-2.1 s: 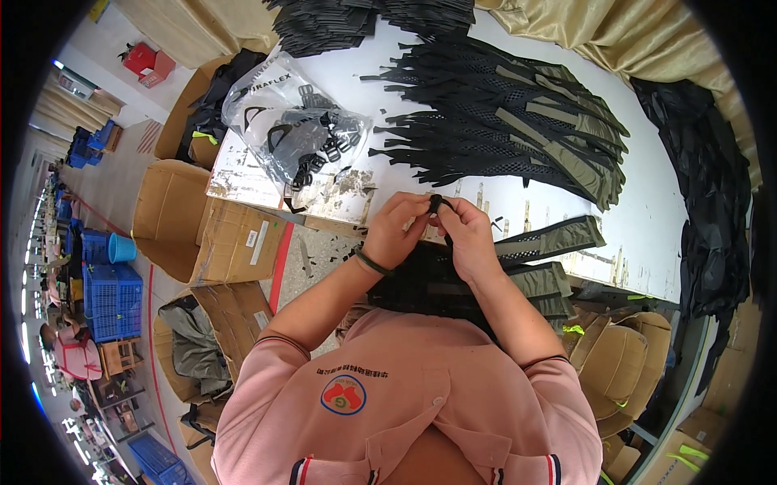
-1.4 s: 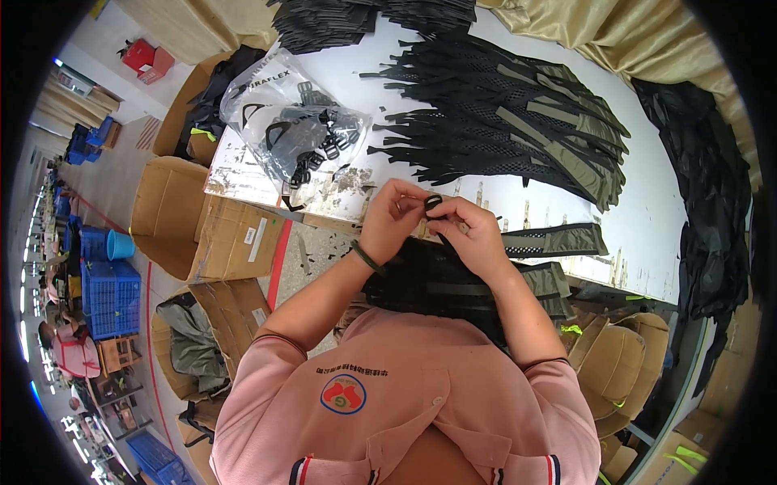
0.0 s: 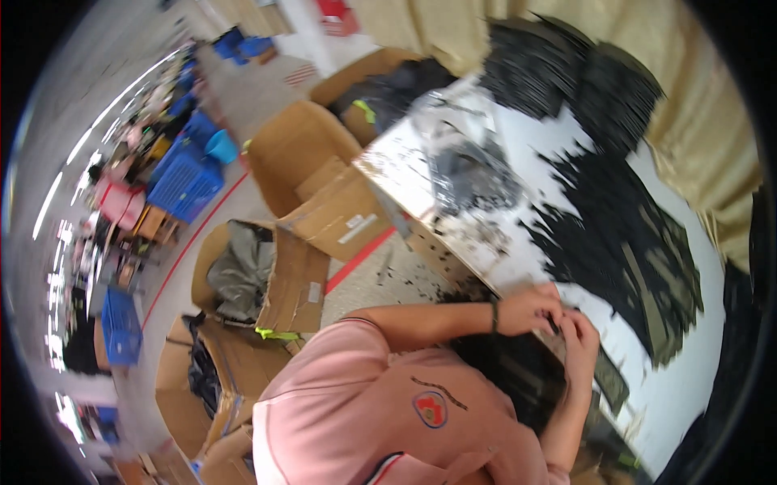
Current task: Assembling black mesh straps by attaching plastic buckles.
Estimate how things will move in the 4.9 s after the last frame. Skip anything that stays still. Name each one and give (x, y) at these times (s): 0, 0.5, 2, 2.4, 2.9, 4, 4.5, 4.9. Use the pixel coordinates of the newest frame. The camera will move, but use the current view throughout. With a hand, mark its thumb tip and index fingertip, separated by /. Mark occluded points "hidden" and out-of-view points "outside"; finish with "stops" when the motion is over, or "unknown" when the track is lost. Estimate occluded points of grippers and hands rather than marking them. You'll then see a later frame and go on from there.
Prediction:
bundle of black and olive mesh straps: (520, 373) (520, 373) (632, 410) outside hidden hidden hidden hidden
black and olive mesh strap: hidden hidden hidden hidden hidden (589, 334) (594, 354) (586, 349)
left hand: (551, 333)/(554, 324) (504, 318)/(497, 319) (572, 450)/(601, 431) (603, 427)/(630, 420) (619, 297)/(632, 264) (560, 264)/(562, 269) (530, 291)/(531, 286) (486, 211)/(484, 199)
right hand: (568, 320)/(563, 318) (546, 366)/(548, 347) (575, 454)/(614, 436) unknown

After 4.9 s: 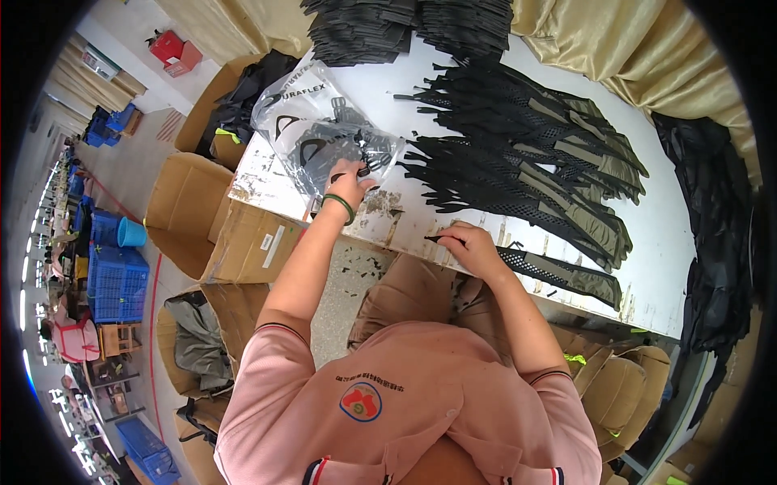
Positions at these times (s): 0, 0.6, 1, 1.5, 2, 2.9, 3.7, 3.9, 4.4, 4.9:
black and olive mesh strap: (534, 267) (539, 277) (542, 280) (544, 279) (545, 275) (541, 266) (453, 319) stops
black and olive mesh strap: hidden hidden hidden hidden hidden hidden (534, 195) (531, 202) (522, 255) (531, 261)
black plastic buckle: (363, 171) (444, 233) (451, 241) (453, 243) (459, 237) (467, 244) hidden hidden hidden hidden
left hand: (369, 179)/(362, 168) (434, 223)/(441, 230) (444, 227)/(452, 239) (446, 231)/(451, 238) (459, 231)/(460, 232) (466, 262)/(466, 248) (382, 280)/(378, 275) (433, 241)/(445, 249) (437, 221)/(435, 216) (438, 242)/(434, 236)
right hand: (444, 243)/(443, 237) (461, 244)/(454, 243) (465, 248)/(457, 247) (464, 256)/(464, 249) (471, 248)/(468, 243) (480, 242)/(479, 235) (555, 212)/(556, 198) (548, 231)/(543, 220) (566, 283)/(560, 272) (458, 246)/(455, 232)

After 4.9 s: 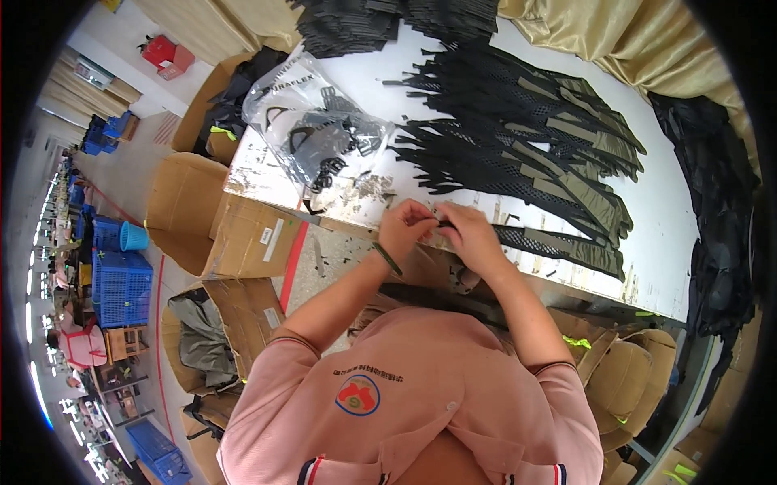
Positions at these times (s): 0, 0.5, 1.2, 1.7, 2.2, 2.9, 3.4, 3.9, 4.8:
clear plastic bag of buckles: (314, 125) (314, 125) (330, 115) (307, 133) (308, 126) stops
black and olive mesh strap: (527, 240) (530, 242) (531, 239) (531, 239) (532, 243) (543, 257) (537, 258) (536, 254) (536, 262)
black plastic buckle: hidden hidden hidden hidden (360, 149) (435, 228) (440, 236) stops
left hand: (432, 224)/(427, 219) (235, 107)/(221, 117) (257, 68)/(258, 84) (234, 104)/(222, 108) (370, 181)/(373, 163) (429, 222)/(439, 214) (436, 229)/(446, 224) (438, 226)/(448, 219) (441, 232)/(448, 223)
right hand: (451, 228)/(448, 213) (434, 230)/(433, 224) (433, 230)/(435, 226) (435, 230)/(435, 226) (435, 223)/(434, 220) (454, 230)/(449, 233) (452, 240)/(449, 244) (452, 237)/(450, 236) (453, 241)/(454, 238)

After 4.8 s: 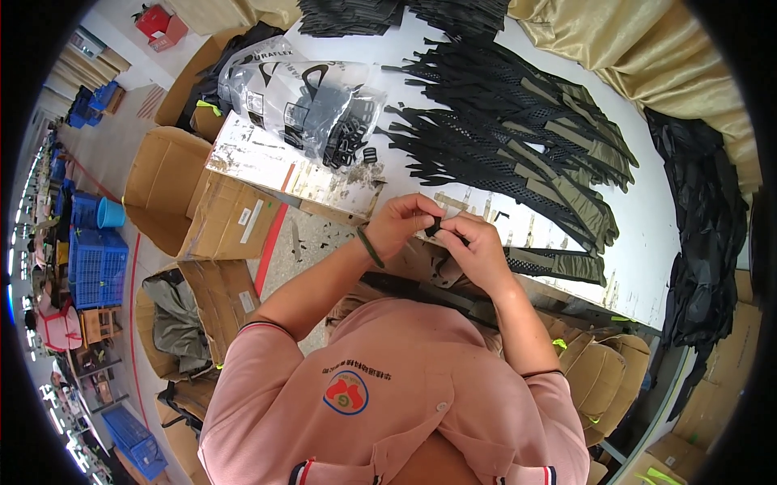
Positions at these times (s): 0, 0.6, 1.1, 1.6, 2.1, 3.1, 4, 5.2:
black and olive mesh strap: (527, 262) (526, 262) (528, 262) (528, 263) (527, 257) (525, 244) (524, 244) (450, 291)
black plastic buckle: (433, 226) (437, 220) (439, 220) (441, 220) (442, 219) (454, 226) (453, 234) hidden
left hand: (432, 224)/(440, 216) (436, 217)/(444, 207) (441, 217)/(450, 207) (438, 216)/(442, 203) (436, 207)/(439, 191) (448, 220)/(449, 212) (454, 248)/(457, 229) (454, 206)/(466, 217)
right hand: (445, 235)/(445, 232) (448, 230)/(449, 225) (450, 226)/(452, 220) (453, 224)/(451, 220) (450, 225)/(450, 212) (453, 231)/(470, 224) (463, 225)/(479, 219) (557, 217)/(554, 199)

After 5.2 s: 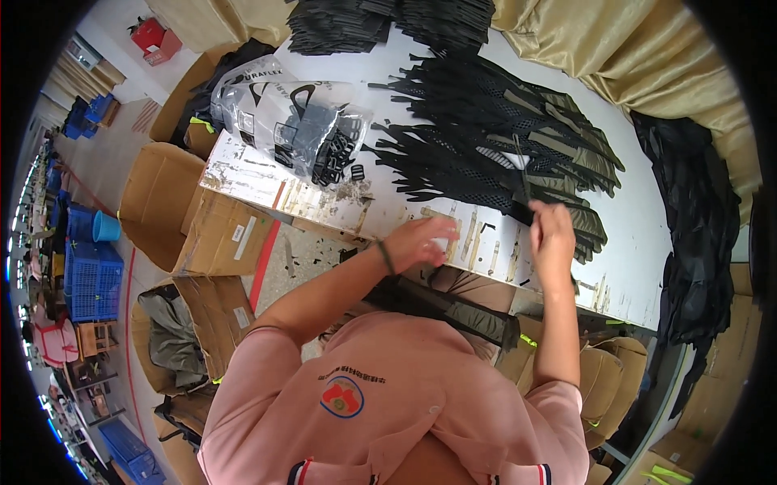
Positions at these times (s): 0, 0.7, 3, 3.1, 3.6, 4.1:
black and olive mesh strap: (520, 184) (494, 241) (516, 271) stops
black plastic buckle: (357, 172) (357, 172) (425, 222) (427, 226) (429, 233) (429, 236)
left hand: (440, 220)/(453, 230) (409, 216)/(409, 207) (415, 217)/(420, 212) (418, 222)/(423, 214) (421, 229)/(427, 220) (423, 231)/(428, 222)
right hand: (542, 226)/(538, 209) (518, 250)/(519, 238) (443, 223)/(433, 224) (442, 227)/(433, 229) (439, 238)/(437, 237) (439, 241)/(437, 242)

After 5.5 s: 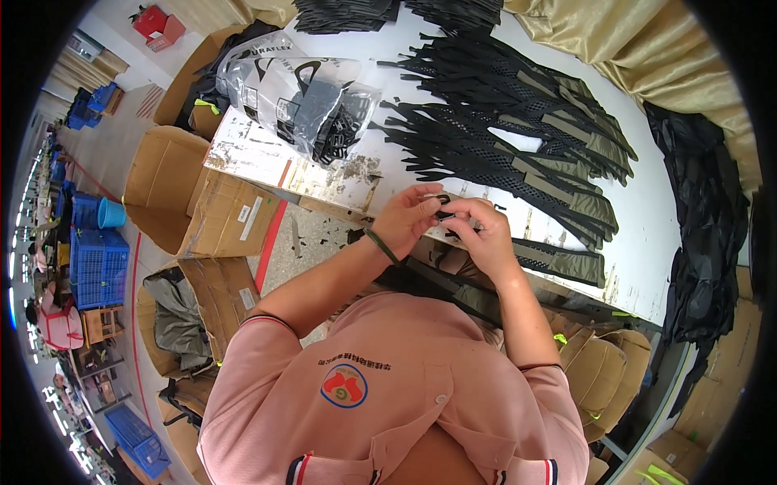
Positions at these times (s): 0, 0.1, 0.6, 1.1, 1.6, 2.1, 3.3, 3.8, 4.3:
black and olive mesh strap: (528, 255) (526, 255) (524, 245) (525, 241) (530, 247) (434, 278) stops
black and olive mesh strap: hidden hidden hidden hidden hidden (500, 174) (520, 240) (519, 237) (524, 249)
black plastic buckle: (442, 210) (443, 211) (447, 217) (452, 218) (456, 236) hidden hidden hidden hidden
black plastic buckle: hidden hidden hidden hidden hidden hidden hidden (336, 134) (414, 189)
left hand: (432, 202)/(439, 192) (434, 203)/(443, 198) (445, 203)/(439, 204) (453, 233)/(451, 217) (450, 253)/(452, 239) (375, 234)/(370, 212) (407, 191)/(404, 185) (336, 151)/(337, 135) (418, 193)/(412, 187)
right hand: (451, 222)/(450, 208) (450, 226)/(450, 216) (450, 228)/(457, 220) (455, 220)/(474, 216) (461, 220)/(458, 222) (496, 182)/(497, 172) (429, 212)/(425, 200) (425, 206)/(424, 202) (432, 201)/(428, 205)

